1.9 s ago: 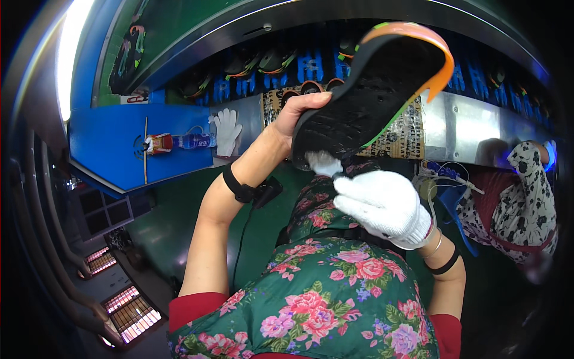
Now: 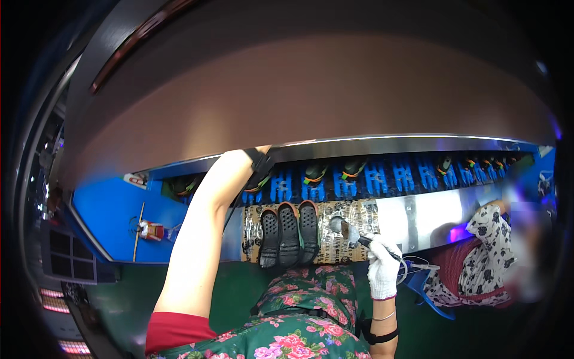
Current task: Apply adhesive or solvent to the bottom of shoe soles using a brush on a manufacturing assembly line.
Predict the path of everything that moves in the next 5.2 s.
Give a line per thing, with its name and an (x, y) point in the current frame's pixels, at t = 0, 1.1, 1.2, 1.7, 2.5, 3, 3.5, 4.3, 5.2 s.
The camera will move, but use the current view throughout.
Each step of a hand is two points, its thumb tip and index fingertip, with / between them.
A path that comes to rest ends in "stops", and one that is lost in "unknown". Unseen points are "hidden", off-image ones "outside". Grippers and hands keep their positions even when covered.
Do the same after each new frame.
glue brush with black handle and feed tube: (366, 241) (347, 242) (345, 242) (317, 249) (320, 252) (311, 261) (330, 265) (326, 277) (329, 277)
black shoe sole with orange and green trim: hidden (317, 240) (317, 243) (318, 243) (307, 234) (304, 232) (300, 226) (289, 219) (286, 214)
left hand: (271, 71)/(280, 72) (306, 249)/(334, 240) (277, 228)/(331, 226) (284, 238)/(330, 234) (273, 234)/(315, 228) (271, 228)/(326, 232) (264, 224)/(321, 232) (257, 227)/(312, 220) (270, 221)/(314, 217)
right hand: (374, 246)/(376, 238) (347, 248)/(345, 235) (346, 247)/(345, 234) (322, 270)/(315, 258) (323, 273)/(323, 258) (317, 283)/(309, 274) (332, 278)/(331, 270) (328, 289)/(326, 283) (333, 289)/(332, 281)

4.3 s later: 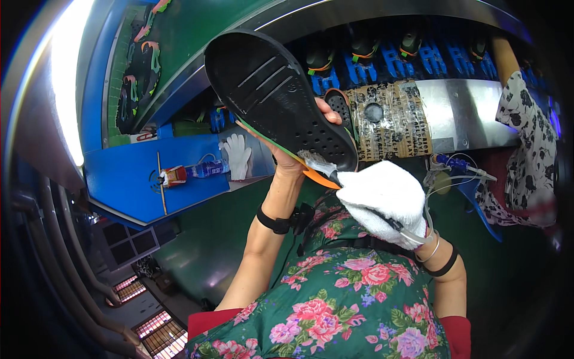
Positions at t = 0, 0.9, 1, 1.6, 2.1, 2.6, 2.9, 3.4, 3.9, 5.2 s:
glue brush with black handle and feed tube: (344, 184) (349, 183) (354, 180) (350, 179) (372, 171) (343, 185) (341, 185) (347, 202) (342, 200) (378, 135)
black shoe sole with orange and green trim: (283, 109) (270, 102) (271, 100) (285, 92) (287, 93) (303, 98) (323, 103) (352, 121) (359, 141) (366, 143)
left hand: (243, 129)/(317, 106) (251, 117)/(312, 98) (251, 118)/(313, 97) (238, 119)/(317, 87) (245, 118)/(322, 91) (259, 102)/(331, 99) (254, 92)/(345, 89) (306, 86)/(367, 110) (344, 105)/(371, 134) (349, 133)/(375, 129)
right hand: (351, 201)/(344, 192) (358, 201)/(352, 189) (361, 199)/(354, 188) (355, 204)/(347, 189) (373, 180)/(372, 173) (353, 206)/(344, 197) (355, 207)/(341, 200) (356, 217)/(345, 207) (355, 222)/(342, 219) (388, 146)/(386, 131)

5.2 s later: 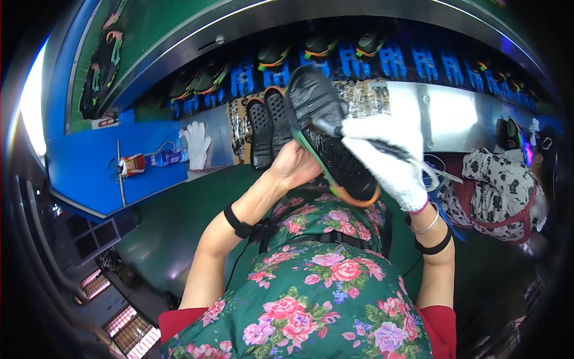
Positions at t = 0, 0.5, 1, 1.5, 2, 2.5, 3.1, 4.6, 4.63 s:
glue brush with black handle and feed tube: (343, 134) (369, 162) (374, 105) (328, 137) (344, 137) (302, 193) (309, 195) (372, 88) (367, 83)
black shoe sole with orange and green trim: (329, 139) (326, 124) (338, 126) (327, 119) (295, 106) (275, 99) (269, 95) (318, 125) (316, 125)
left hand: (312, 128)/(338, 125) (277, 120)/(329, 124) (308, 125)/(346, 127) (302, 123)/(345, 124) (261, 107)/(334, 91) (249, 100)/(316, 77) (233, 97)/(310, 79) (290, 114)/(338, 122) (288, 114)/(336, 121)
right hand: (352, 145)/(351, 130) (367, 170)/(368, 161) (370, 142)/(367, 122) (336, 175)/(325, 157) (344, 158)/(344, 147) (314, 215)/(305, 208) (318, 218)/(309, 210) (368, 97)/(363, 82) (363, 104)/(354, 88)

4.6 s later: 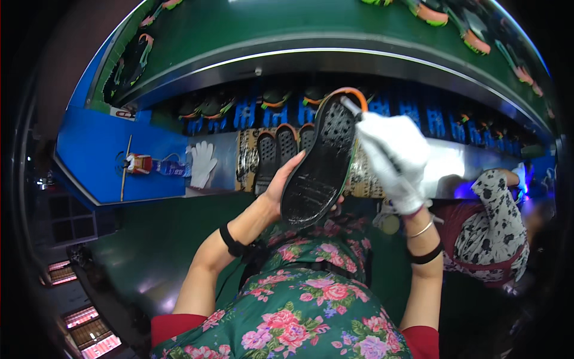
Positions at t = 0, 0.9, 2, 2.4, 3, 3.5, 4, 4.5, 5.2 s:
glue brush with black handle and feed tube: (371, 131) (327, 181) (385, 186) (377, 159) (356, 125) (321, 147) (345, 143) (321, 174) (326, 190)
black shoe sole with orange and green trim: hidden hidden (297, 59) (325, 147) (338, 165) (321, 157) (314, 156) (311, 151) (305, 137)
left hand: (302, 149)/(339, 161) (145, 79)/(172, 58) (273, 90)/(268, 72) (309, 151)/(333, 150) (295, 141)/(345, 144) (276, 143)/(336, 142) (271, 148)/(329, 143) (271, 139)/(338, 151) (266, 127)/(330, 145)
right hand: (366, 147)/(362, 133) (332, 183)/(332, 171) (389, 188)/(388, 176) (376, 173)/(377, 157) (350, 158)/(345, 131) (335, 178)/(330, 155) (343, 185)/(340, 157) (326, 202)/(316, 181) (333, 214)/(326, 201)

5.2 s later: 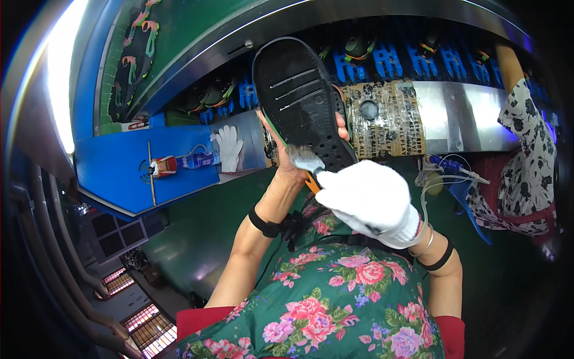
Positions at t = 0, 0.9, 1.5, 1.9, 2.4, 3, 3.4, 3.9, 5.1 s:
glue brush with black handle and feed tube: (326, 178) (345, 176) (343, 179) (339, 188) (325, 185) (353, 184) (356, 189) (351, 194) (346, 189)
black shoe sole with orange and green trim: (301, 115) (283, 105) (276, 100) (276, 97) (285, 93) (289, 95) (281, 101) (292, 97) (353, 126)
left hand: (257, 116)/(332, 117) (259, 111)/(316, 99) (255, 105)/(308, 94) (250, 108)/(310, 93) (233, 102)/(312, 87) (235, 101)/(320, 87) (255, 108)/(320, 98) (253, 110)/(329, 96) (311, 78)/(366, 111)
right hand: (339, 201)/(326, 192) (351, 194)/(346, 181) (348, 198)/(344, 189) (346, 203)/(342, 197) (337, 220)/(316, 208) (356, 200)/(353, 195) (359, 202)/(359, 197) (354, 211)/(352, 206) (360, 217)/(341, 215)

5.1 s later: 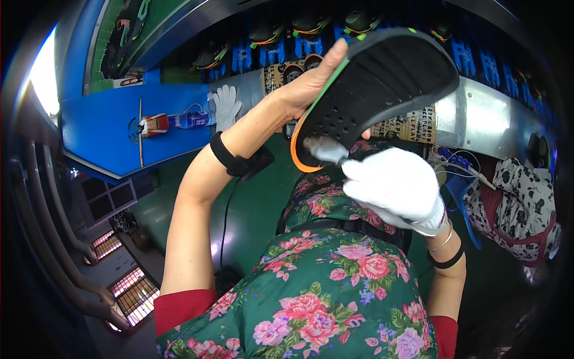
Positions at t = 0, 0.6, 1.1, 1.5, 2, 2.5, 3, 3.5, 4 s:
glue brush with black handle and feed tube: (353, 165) (343, 170) (413, 116) (440, 110) (476, 103) (477, 99) (471, 104) (482, 120) (481, 128)
black shoe sole with orange and green trim: (370, 97) (356, 115) (366, 116) (403, 114) (455, 105) (457, 97) (445, 94) (459, 107) (457, 113)
left hand: (331, 36)/(384, 85) (367, 68)/(370, 110) (332, 67)/(390, 101) (367, 69)/(414, 81) (375, 146)/(411, 116) (396, 178)/(424, 150) (405, 124)/(445, 104) outside outside
right hand: (365, 199)/(344, 193) (362, 202)/(337, 194) (410, 120)/(412, 105) (459, 116)/(445, 88) (492, 115)/(483, 85) (490, 109)/(482, 83) (493, 112)/(477, 77) (498, 133)/(490, 96) (501, 141)/(494, 105)

